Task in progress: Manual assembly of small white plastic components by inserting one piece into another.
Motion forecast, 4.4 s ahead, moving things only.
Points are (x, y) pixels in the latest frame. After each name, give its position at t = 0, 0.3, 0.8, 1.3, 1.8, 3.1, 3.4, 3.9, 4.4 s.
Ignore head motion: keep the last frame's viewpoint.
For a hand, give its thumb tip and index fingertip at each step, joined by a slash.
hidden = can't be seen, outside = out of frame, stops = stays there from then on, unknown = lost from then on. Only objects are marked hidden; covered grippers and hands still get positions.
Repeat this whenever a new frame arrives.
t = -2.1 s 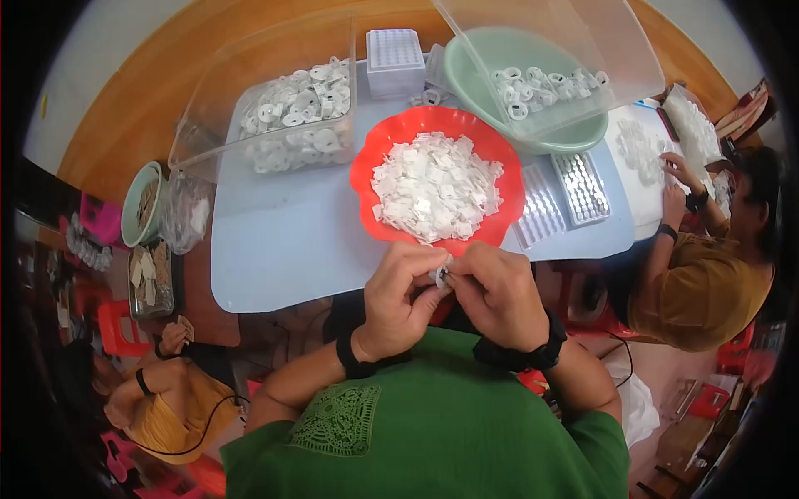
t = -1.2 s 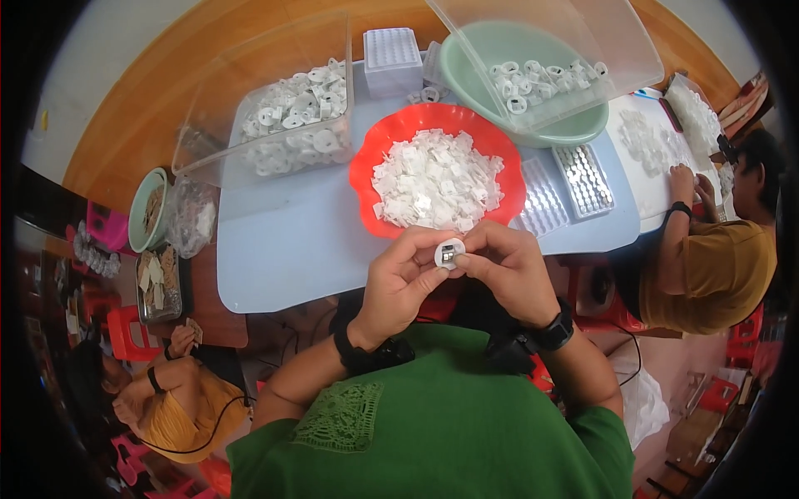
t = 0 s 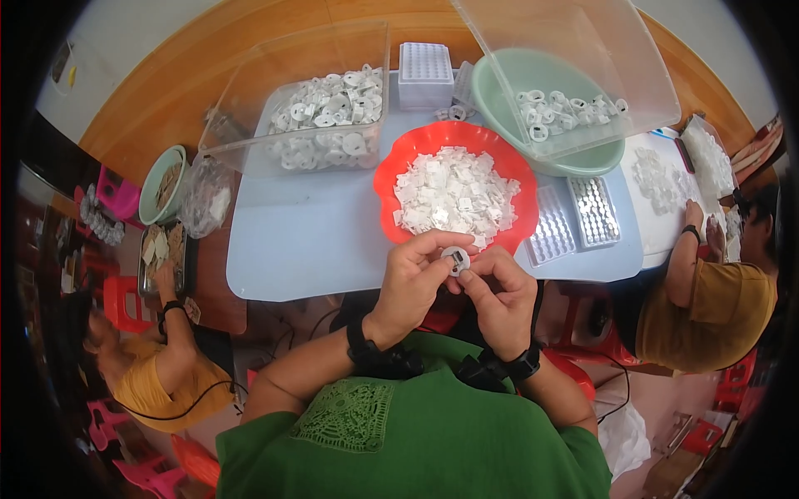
round white plastic housing: (456, 261) (467, 256) (464, 267) (460, 271) (448, 268) (404, 228) (409, 225) (441, 238) (447, 233)
small white plastic cover: hidden hidden hidden hidden hidden hidden (467, 206) (447, 236) (449, 230)
left hand: (451, 262)/(463, 231) (454, 252)/(461, 227) (455, 269)/(467, 246) (454, 275)/(459, 251) (448, 285)/(459, 249) (396, 234)/(410, 206) (396, 231)/(414, 201) (426, 240)/(447, 218) (431, 238)/(449, 214)
right hand: (466, 272)/(467, 275) (475, 269)/(477, 270) (466, 276)/(474, 264) (464, 285)/(474, 267) (459, 272)/(459, 269) (466, 238)/(460, 234) (478, 212)/(475, 209) (456, 241)/(452, 227) (464, 244)/(456, 224)

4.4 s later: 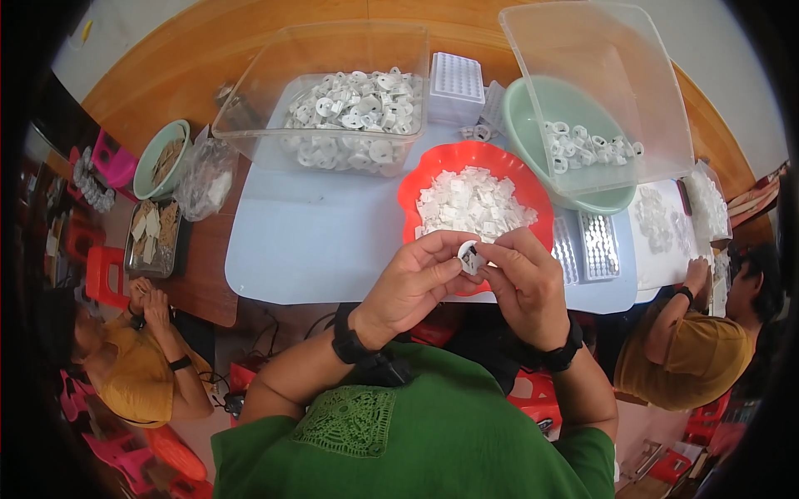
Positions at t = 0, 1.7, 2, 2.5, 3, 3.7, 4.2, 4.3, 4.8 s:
round white plastic housing: (472, 257) (488, 262) (467, 263) (461, 279) (467, 282) (484, 267) (475, 267) (473, 267) (464, 266)
left hand: (456, 261)/(474, 238) (474, 269)/(488, 238) (447, 263)/(467, 245) (445, 277)/(466, 258) (457, 283)/(474, 264) (471, 284)/(487, 259) (471, 268)/(474, 264) (475, 267)/(478, 265) (440, 256)/(462, 254)
right hand: (487, 270)/(485, 251) (500, 252)/(494, 252) (492, 257)/(488, 253) (478, 275)/(480, 269) (480, 279)/(481, 271) (495, 267)/(498, 269) (491, 257)/(494, 267) (493, 259)/(493, 266) (475, 273)/(473, 261)

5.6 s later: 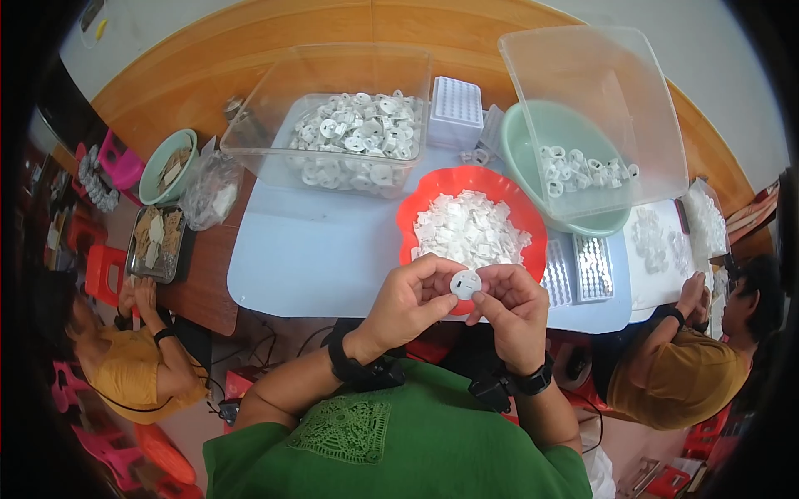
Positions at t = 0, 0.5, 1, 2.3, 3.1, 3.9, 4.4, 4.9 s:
round white plastic housing: hidden hidden hidden hidden (530, 284) (491, 286) (483, 283) (477, 289)
left hand: (453, 298)/(466, 275) (457, 286)/(463, 268) (336, 114)/(341, 101) (408, 279)/(418, 270) (506, 301)/(524, 261) (482, 291)/(496, 265) (471, 287)/(486, 265) (465, 293)/(487, 271)
right hand: (476, 294)/(478, 275) (469, 290)/(473, 273) (589, 288)/(589, 280) (552, 179)/(543, 169) (537, 297)/(542, 286) (553, 300)/(555, 289) (592, 270)/(593, 270) (612, 268)/(611, 270)

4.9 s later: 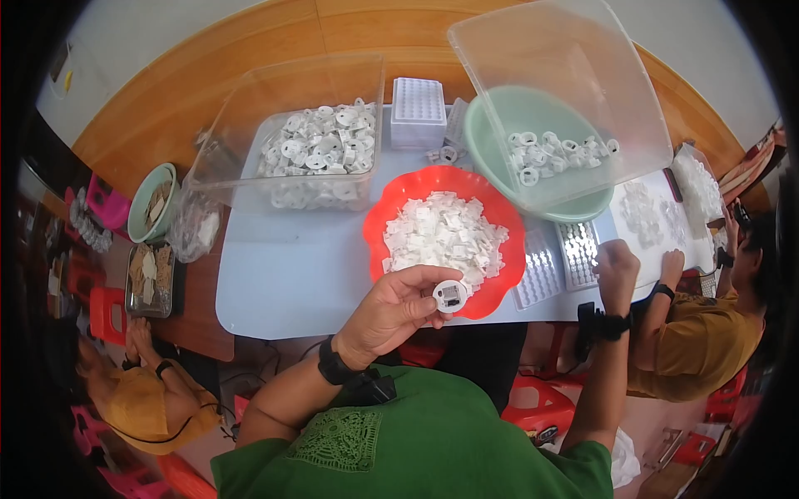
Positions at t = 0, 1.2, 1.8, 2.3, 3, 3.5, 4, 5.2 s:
round white plastic housing: (449, 296) (459, 341) (463, 342) (465, 335) (465, 323) (448, 306) stops
silver button battery: hidden (457, 341) (461, 338) (463, 333) (465, 327) (448, 312) stops
left hand: (436, 302)/(458, 276) (446, 323)/(464, 323) (453, 324)/(463, 324) (456, 322)/(466, 321) (453, 322)/(476, 309) (433, 302)/(454, 291) stops
right hand: (602, 251)/(601, 253) (481, 347)/(473, 333) (483, 348)/(482, 338) (483, 339)/(485, 334) (590, 278)/(592, 272) (599, 275)/(597, 273) (575, 255)/(574, 253) (587, 252)/(587, 252)

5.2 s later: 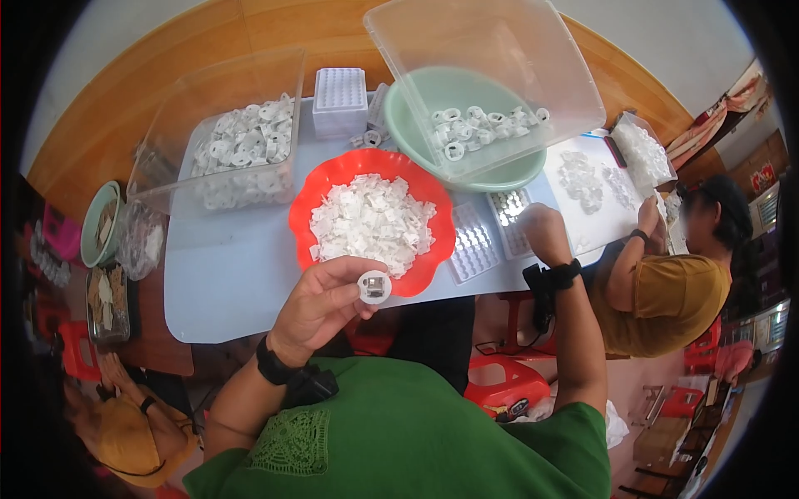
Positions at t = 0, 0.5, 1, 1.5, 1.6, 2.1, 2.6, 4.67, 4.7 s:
round white plastic housing: (373, 287) (390, 292) (376, 293) (378, 294) (379, 292) (381, 292) (385, 291) (392, 304) (392, 304)
silver button battery: (373, 293) (391, 298) hidden hidden hidden hidden hidden hidden hidden
silver button battery: hidden (451, 272) (380, 292) (381, 295) (382, 294) (385, 293) hidden hidden hidden
left hand: (355, 287)/(378, 268) (372, 295)/(394, 271) (373, 309)/(377, 273) (377, 312)/(378, 274) (377, 313)/(378, 273) (379, 312)/(380, 273) (379, 308)/(383, 273) (390, 321)/(398, 287) (390, 320)/(399, 286)
right hand: (523, 221)/(523, 220) (463, 274)/(459, 265) (394, 297)/(392, 289) (394, 298)/(392, 291) (396, 299)/(394, 292) (398, 295)/(400, 288) (402, 309)/(393, 294) (408, 311)/(404, 307) (407, 311)/(404, 307)

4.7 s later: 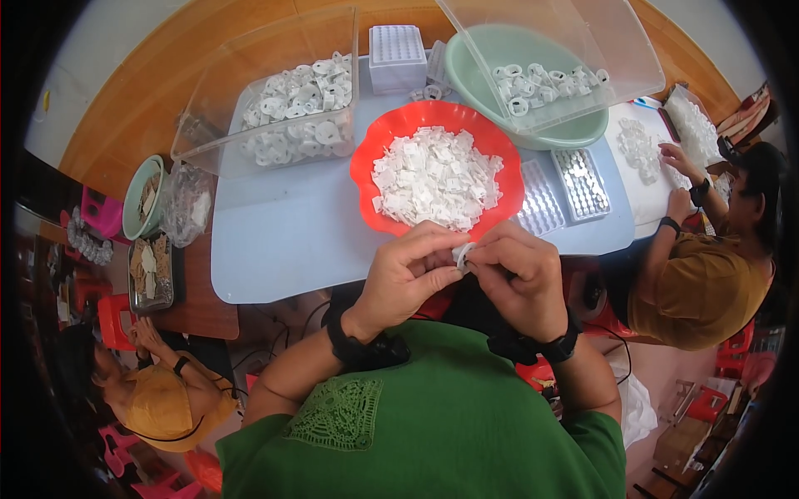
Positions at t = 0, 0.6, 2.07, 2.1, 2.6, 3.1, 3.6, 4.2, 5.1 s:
round white plastic housing: (463, 257) (465, 254) (474, 259) (475, 260) (479, 263) (480, 265) (471, 260) (476, 263) (473, 247)
left hand: (459, 276)/(471, 238) (460, 275)/(470, 238) (464, 276)/(478, 238) (464, 277)/(479, 239) (467, 281)/(480, 241) (468, 284)/(483, 246) (462, 280)/(472, 242) (470, 284)/(475, 242) (467, 246)/(480, 227)
right hand: (479, 265)/(477, 260) (479, 265)/(480, 260) (486, 265)/(493, 257) (486, 265)/(494, 258) (489, 271)/(495, 269) (490, 272)/(501, 269) (480, 283)/(483, 273) (478, 298)/(478, 259) (481, 262)/(493, 236)

